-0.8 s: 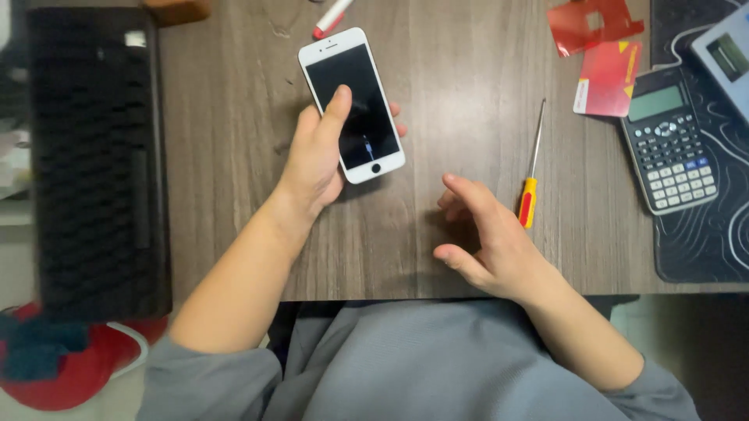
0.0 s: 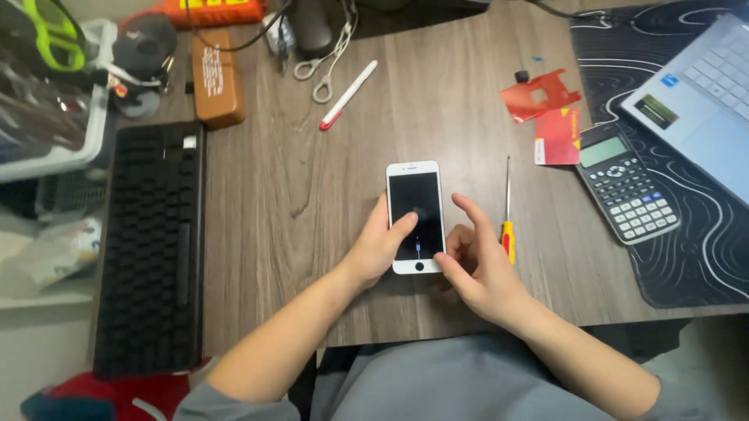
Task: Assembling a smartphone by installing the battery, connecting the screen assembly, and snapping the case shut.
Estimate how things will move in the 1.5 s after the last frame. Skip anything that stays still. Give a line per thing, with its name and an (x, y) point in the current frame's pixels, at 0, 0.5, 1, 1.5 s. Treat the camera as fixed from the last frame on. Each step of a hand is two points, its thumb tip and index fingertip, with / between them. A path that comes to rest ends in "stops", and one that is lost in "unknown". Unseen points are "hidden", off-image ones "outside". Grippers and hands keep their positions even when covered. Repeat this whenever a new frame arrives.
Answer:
white smartphone with black screen: (415, 218) (350, 156) (261, 148) (272, 150)
left hand: (413, 215)/(416, 193) (333, 169)/(333, 138) (291, 157)/(242, 140) (297, 171)/(249, 149)
right hand: (439, 260)/(455, 201) (480, 246)/(495, 176) (502, 218)/(513, 159) (503, 213)/(515, 157)

